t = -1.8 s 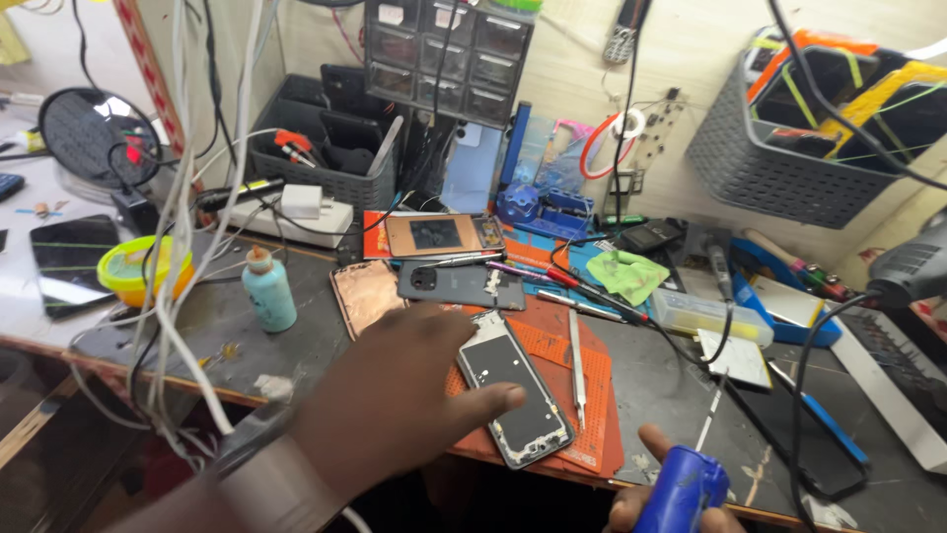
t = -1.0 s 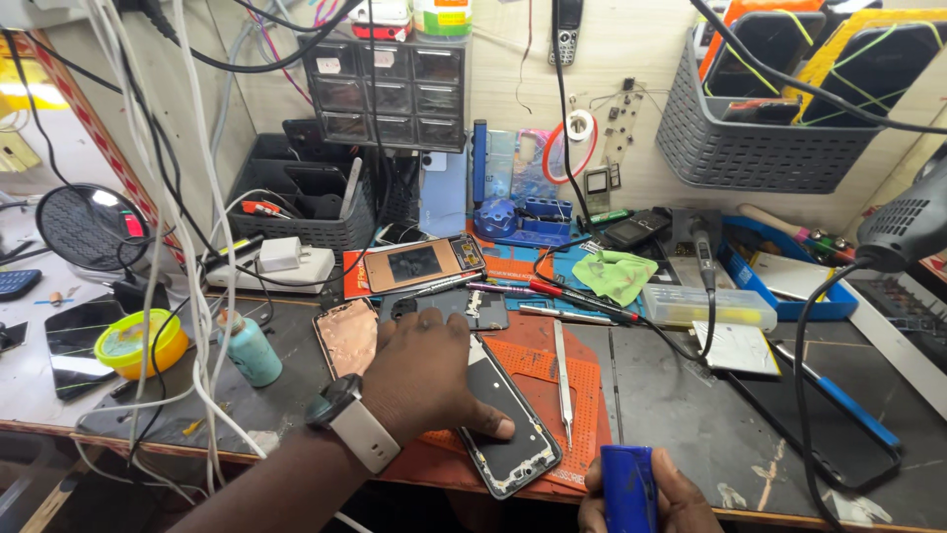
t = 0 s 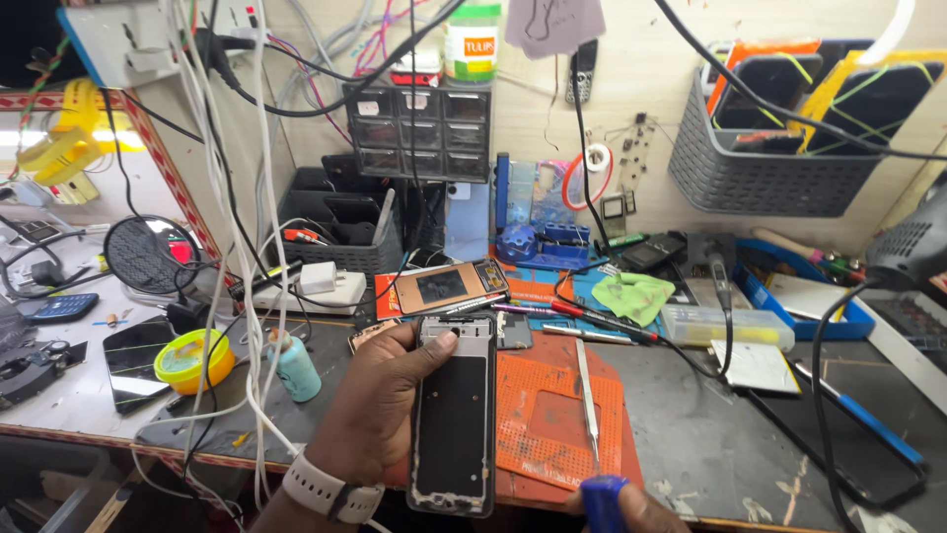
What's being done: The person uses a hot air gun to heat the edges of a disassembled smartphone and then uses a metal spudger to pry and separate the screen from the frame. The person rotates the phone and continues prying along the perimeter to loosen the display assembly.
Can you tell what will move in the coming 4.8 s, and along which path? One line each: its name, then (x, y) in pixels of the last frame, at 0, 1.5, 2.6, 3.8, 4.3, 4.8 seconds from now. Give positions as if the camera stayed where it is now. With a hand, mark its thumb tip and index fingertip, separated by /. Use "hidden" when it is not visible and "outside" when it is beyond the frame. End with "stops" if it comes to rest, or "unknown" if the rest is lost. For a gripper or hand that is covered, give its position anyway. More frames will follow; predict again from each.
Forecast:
disassembled smartphone frame: (454, 417) (431, 355) (434, 361) stops
left hand: (451, 334)/(465, 329) (436, 280)/(459, 275) (438, 285)/(462, 278) (446, 290)/(461, 288) stops

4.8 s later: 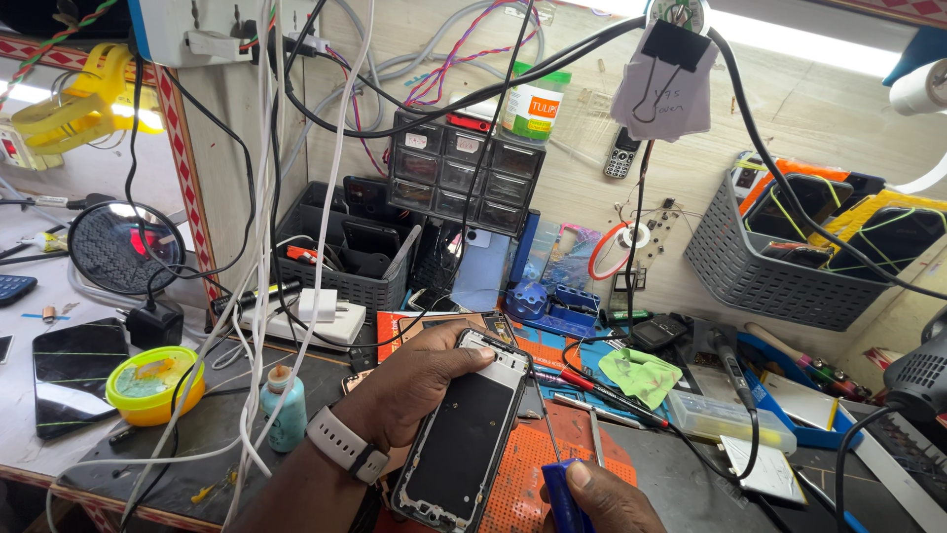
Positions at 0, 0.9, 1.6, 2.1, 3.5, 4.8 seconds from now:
disassembled smartphone frame: (463, 429) (461, 461) (490, 363) (437, 336) (474, 311) (476, 310)
blue rotary tool with metal tip: (565, 497) (590, 469) (579, 452) (554, 510) (535, 518) (545, 515)
left hand: (489, 350)/(499, 353) (505, 395)/(526, 395) (522, 399)/(528, 343) (403, 286)/(472, 308) (443, 275)/(496, 274) (455, 285)/(492, 269)
right hand: (578, 448)/(556, 486) (550, 445)/(571, 435) (575, 403)/(567, 401) (572, 473)/(532, 478) (560, 485)/(519, 489) (574, 478)/(523, 491)

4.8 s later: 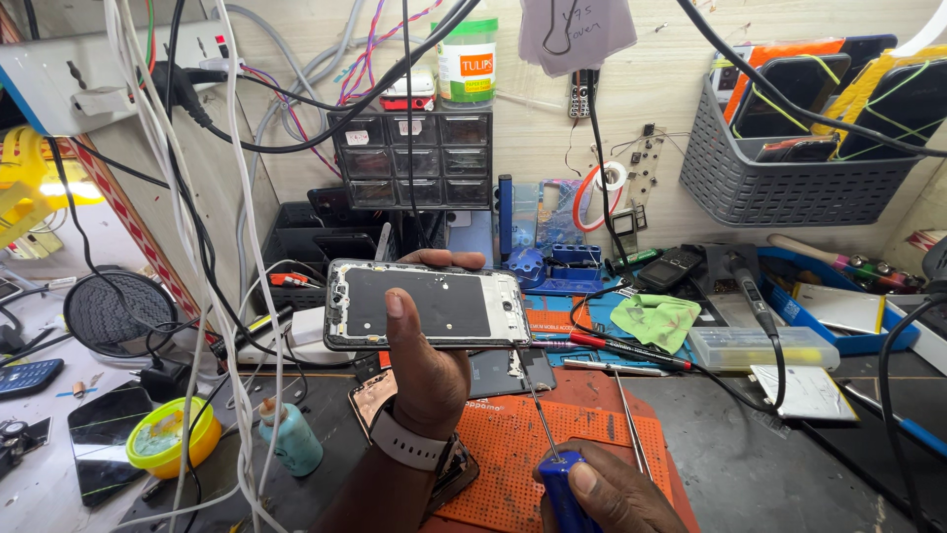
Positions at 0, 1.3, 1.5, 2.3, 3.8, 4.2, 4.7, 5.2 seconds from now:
left hand: (388, 290)/(441, 259) (379, 313)/(436, 256) (380, 315)/(435, 255) (363, 302)/(427, 252) (395, 316)/(435, 256) (400, 315)/(438, 256) (395, 312)/(439, 257) (392, 307)/(439, 258)

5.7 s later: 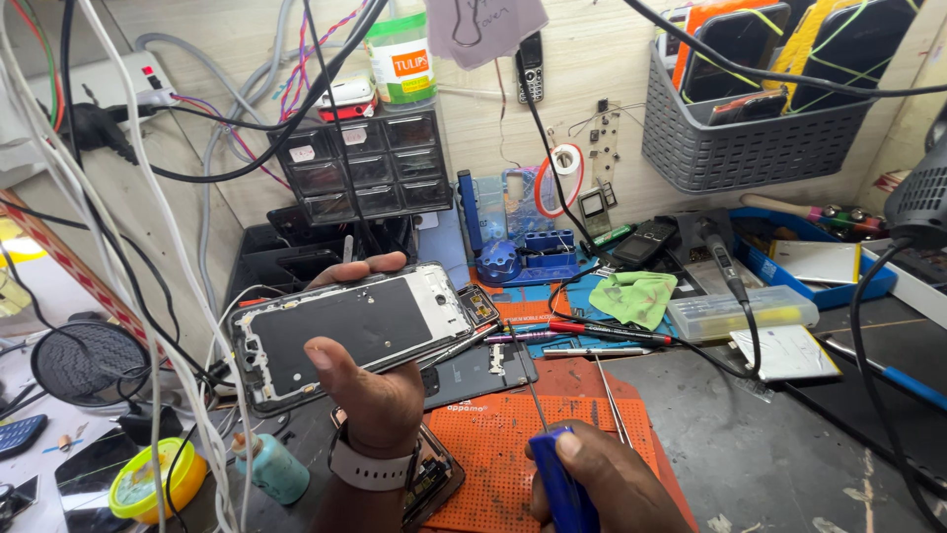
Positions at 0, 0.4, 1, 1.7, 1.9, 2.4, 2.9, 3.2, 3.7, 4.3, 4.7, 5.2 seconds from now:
disassembled smartphone frame: (352, 335) (369, 341) (383, 344) (398, 343) (403, 340) (409, 333) (415, 325) (409, 324) (397, 334) (403, 334) (393, 326) (410, 382)
blue rotary tool with metal tip: (561, 480) (550, 486) (552, 483) (556, 480) (558, 480) (559, 476) (551, 480) (579, 475) (565, 486) (582, 482) (579, 484) (708, 389)
left hand: (309, 340)/(356, 267) (357, 354)/(381, 271) (386, 365)/(391, 271) (387, 372)/(413, 274) (371, 364)/(423, 275) (352, 355)/(438, 279) (330, 311)/(441, 277) (318, 290)/(443, 282) (309, 275)/(430, 268) (315, 278)/(438, 265) (295, 254)/(429, 258) (408, 438)/(503, 460)
right hand: (569, 425)/(542, 454) (559, 447)/(527, 474) (557, 437)/(530, 470) (564, 430)/(535, 462) (566, 429)/(534, 461) (573, 424)/(542, 445) (563, 434)/(533, 454) (594, 415)/(546, 440) (575, 446)/(537, 470) (597, 441)/(545, 450) (602, 464)/(577, 405) (717, 387)/(696, 286)

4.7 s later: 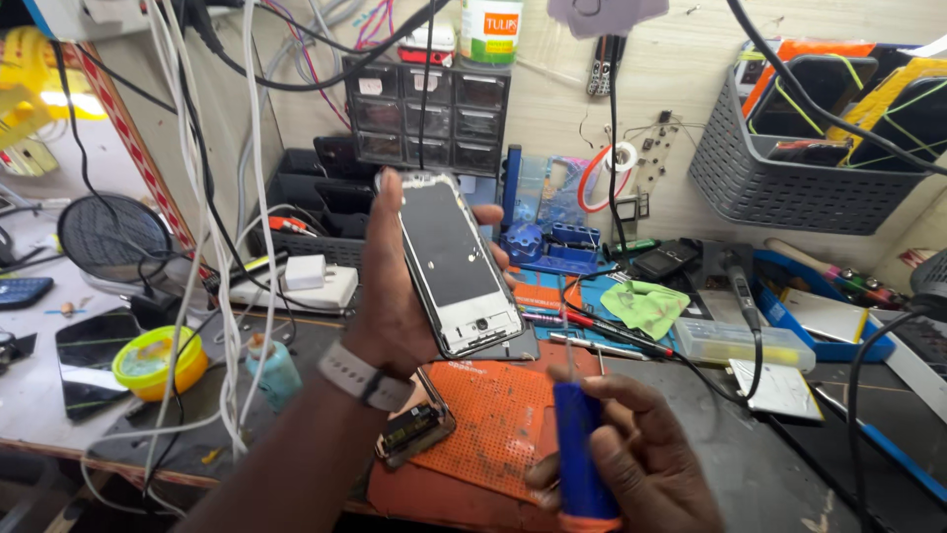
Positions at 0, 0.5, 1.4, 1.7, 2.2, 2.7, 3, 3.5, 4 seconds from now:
disassembled smartphone frame: (451, 262) (450, 320) (447, 407) (455, 426) (452, 431) stops
blue rotary tool with metal tip: (583, 452) (742, 384) (634, 481) (624, 484) (617, 518) (609, 515) (611, 516) (605, 518) (590, 523)
left hand: (381, 168)/(500, 207) (462, 360)/(539, 404) (439, 364)/(463, 348) (446, 386)/(462, 364) (441, 388)/(451, 372) (439, 397)/(453, 385) (437, 393)/(450, 380) (434, 397)/(456, 383) (433, 394)/(456, 387)
right hand: (611, 438)/(595, 382) (762, 378)/(747, 292) (594, 471)/(641, 423) (582, 506)/(616, 435) (628, 522)/(627, 474) outside/(610, 476) (629, 526)/(613, 481) (626, 526)/(609, 483) (615, 484)/(588, 484)

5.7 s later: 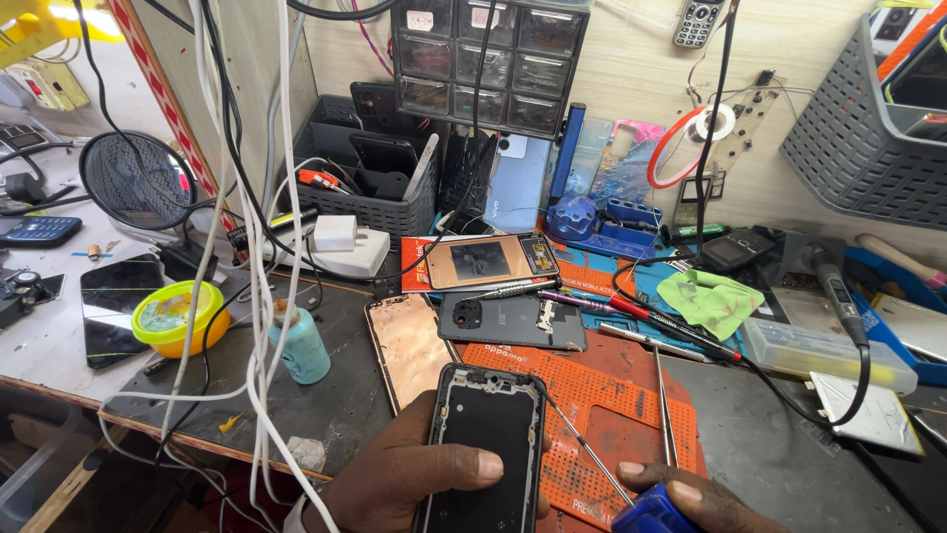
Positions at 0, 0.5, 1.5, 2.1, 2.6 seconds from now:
left hand: (486, 456)/(514, 411) (484, 459)/(523, 416) (483, 463)/(525, 418) (484, 462)/(526, 419) (485, 463)/(530, 430)

